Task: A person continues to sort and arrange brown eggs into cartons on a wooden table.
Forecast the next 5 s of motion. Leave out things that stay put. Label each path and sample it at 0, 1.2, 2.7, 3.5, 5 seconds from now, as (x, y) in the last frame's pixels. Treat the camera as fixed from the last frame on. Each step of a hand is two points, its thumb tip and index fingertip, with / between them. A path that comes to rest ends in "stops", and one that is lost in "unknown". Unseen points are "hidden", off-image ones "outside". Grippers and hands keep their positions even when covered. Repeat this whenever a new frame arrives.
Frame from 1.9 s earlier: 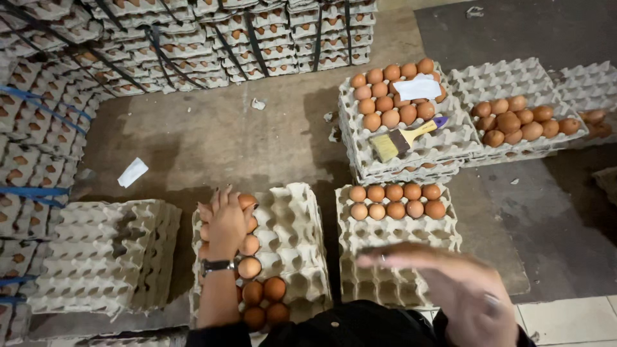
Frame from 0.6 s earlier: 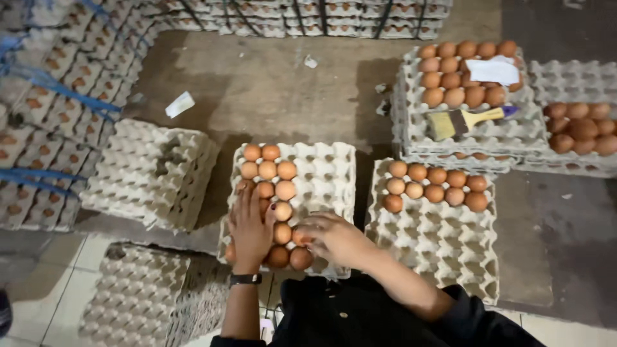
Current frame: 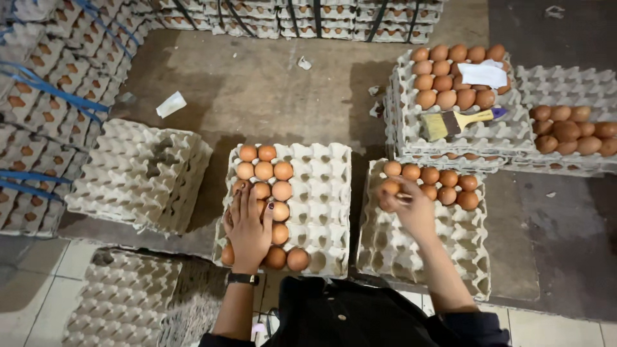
brown egg: (389, 188) hidden (405, 209) stops
brown egg: (298, 259) (378, 197) (425, 213) stops
brown egg: (282, 171) (282, 171) (276, 167) (446, 214) (445, 216)
brown egg: (267, 152) (267, 152) (267, 152) (267, 152) (350, 222)
left hand: (272, 208)/(255, 190) (271, 210)/(255, 189) (267, 215)/(250, 195) (269, 214)/(253, 190) (340, 234)/(350, 204)
right hand: (382, 196)/(393, 177) (372, 208)/(378, 190) (278, 162)/(286, 152) (439, 217)/(441, 211) (354, 224)/(355, 210)

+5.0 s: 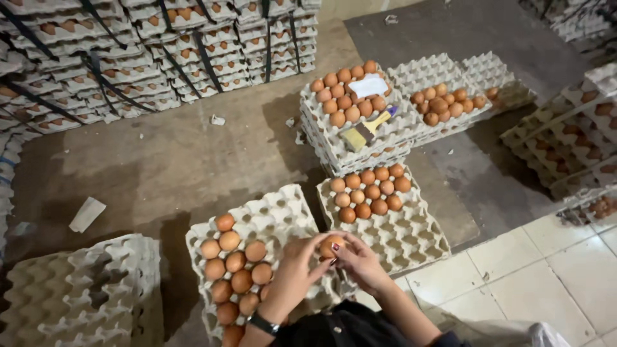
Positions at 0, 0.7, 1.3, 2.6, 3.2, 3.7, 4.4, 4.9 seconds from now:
brown egg: (331, 247) (407, 199) stops
brown egg: (225, 223) (225, 221) (265, 222) (354, 231) stops
brown egg: (229, 240) (229, 240) (229, 240) (231, 241) (294, 258) (370, 228) stops
brown egg: (210, 249) (210, 249) (210, 249) (210, 249) (210, 249) (212, 247) (213, 246) (246, 243)
left hand: (331, 263)/(327, 233) (235, 235)/(220, 215) (270, 231)/(261, 212) (240, 248)/(226, 234) (297, 270)/(292, 242) (223, 268)/(216, 249) (223, 251)/(210, 240) (255, 249)/(242, 233)
right hand: (336, 247)/(330, 234) (412, 208)/(411, 194) (370, 227)/(366, 223) (315, 259)/(310, 250) (307, 262)/(289, 255) (368, 232)/(371, 219) (375, 236)/(373, 227) (350, 245)/(350, 224)

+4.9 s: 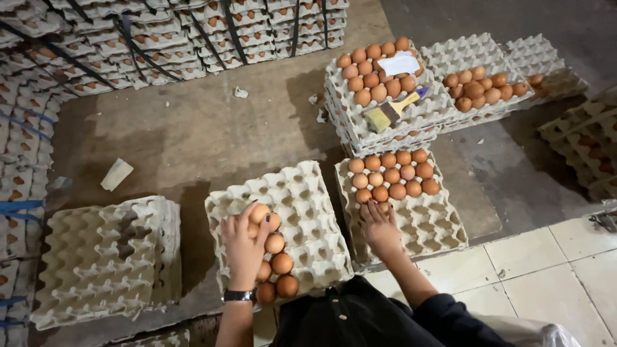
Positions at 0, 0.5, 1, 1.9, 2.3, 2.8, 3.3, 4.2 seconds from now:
brown egg: (258, 213) (268, 224) (314, 233) (314, 233) (315, 233) (322, 236) (394, 208) (401, 207)
left hand: (267, 219)/(255, 202) (273, 234)/(263, 215) (320, 246)/(314, 225) (320, 242)/(313, 227) (321, 242)/(312, 229) (323, 249)/(324, 230) (283, 228)/(276, 213) (282, 234)/(267, 218)
right hand: (362, 226)/(363, 205) (384, 223)/(391, 203) (381, 219)/(387, 203) (382, 220)/(391, 202) (384, 218)/(388, 222) (348, 238)/(342, 219) (385, 211)/(396, 197) (402, 209)/(411, 211)

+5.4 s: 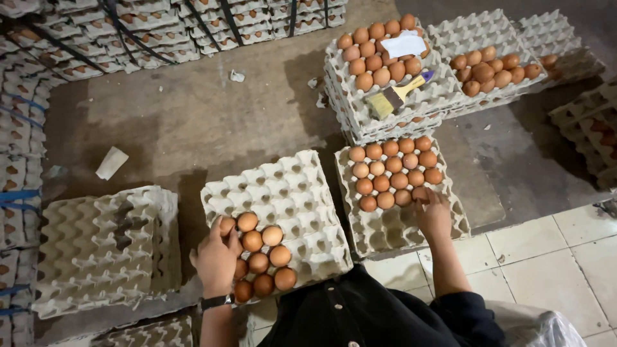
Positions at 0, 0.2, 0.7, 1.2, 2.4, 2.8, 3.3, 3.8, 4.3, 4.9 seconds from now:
brown egg: (226, 226) (226, 225) (282, 217) (361, 220) (439, 191) stops
brown egg: (247, 222) (247, 222) (247, 222) (247, 222) (333, 226) (345, 229) (371, 220) stops
brown egg: (272, 235) (272, 235) (272, 235) (272, 235) (272, 235) (272, 235) (273, 235) (278, 230) (357, 226) (376, 236)
left hand: (234, 234)/(220, 220) (234, 232)/(219, 222) (286, 228)/(285, 208) (325, 241)/(321, 213) (332, 239)/(332, 215) (335, 244)/(334, 220) (277, 243)/(268, 224) (288, 240)/(275, 222) (315, 244)/(306, 227) (262, 244)/(245, 227)
right hand: (419, 201)/(426, 186) (412, 205)/(418, 192) (396, 206)/(386, 192) (372, 221)/(365, 212) (346, 231)/(333, 219) (348, 239)/(347, 222) (375, 230)/(371, 220) (355, 233)/(353, 220) (356, 238)/(352, 219) (379, 240)/(375, 243)

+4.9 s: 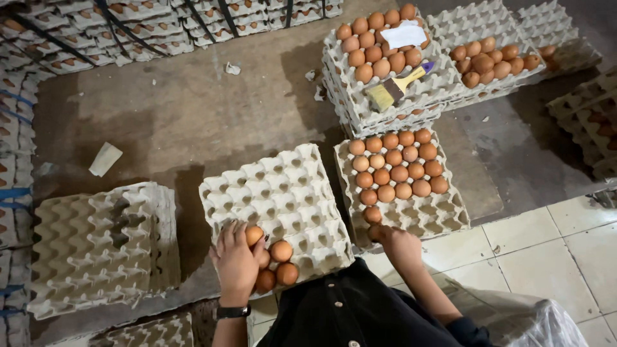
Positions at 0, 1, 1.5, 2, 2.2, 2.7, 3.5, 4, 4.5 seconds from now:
brown egg: (254, 235) (388, 211) stops
brown egg: (281, 251) (281, 252) (290, 250) (372, 228) (398, 224) (393, 230) stops
brown egg: (234, 245) (234, 245) (234, 245) (234, 245) (235, 243) (233, 244) (336, 240) (408, 210) (409, 210)
brown egg: (286, 274) (286, 274) (286, 274) (286, 274) (286, 274) (286, 274) (286, 274) (286, 274) (342, 270)
left hand: (263, 242)/(244, 224) (283, 247)/(266, 224) (300, 263)/(288, 240) (297, 247)/(285, 225) (251, 245)/(240, 232) (242, 250)/(224, 239) (324, 261)/(319, 232) (295, 293)/(289, 261) (347, 287)/(345, 257)
right hand: (379, 236)/(376, 238) (386, 219)/(386, 202) (363, 224)/(364, 235) (359, 234)/(357, 221) (391, 229)/(390, 213) (396, 228)/(396, 222) (336, 247)/(325, 228) (414, 214)/(408, 204) (345, 260)/(328, 243)

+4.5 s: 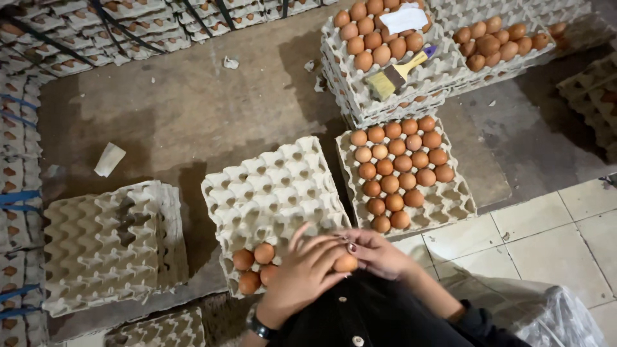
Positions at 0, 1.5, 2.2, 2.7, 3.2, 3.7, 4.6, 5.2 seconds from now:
brown egg: (345, 262) (414, 216) stops
brown egg: (243, 259) (240, 261) (292, 245) (399, 207) (431, 196) stops
left hand: (350, 279)/(347, 249) (251, 267)/(236, 257) (299, 257)/(291, 237) (312, 279)/(299, 234) (303, 278)/(287, 240) (279, 283)/(279, 258) (273, 284)/(267, 270) (272, 291)/(269, 273)
right hand: (347, 252)/(330, 235) (405, 208)/(417, 185) (365, 212)/(361, 196) (392, 211)/(395, 202) (432, 198)/(427, 188) (417, 197)/(422, 184) (365, 225)/(360, 213) (366, 232)/(360, 217)

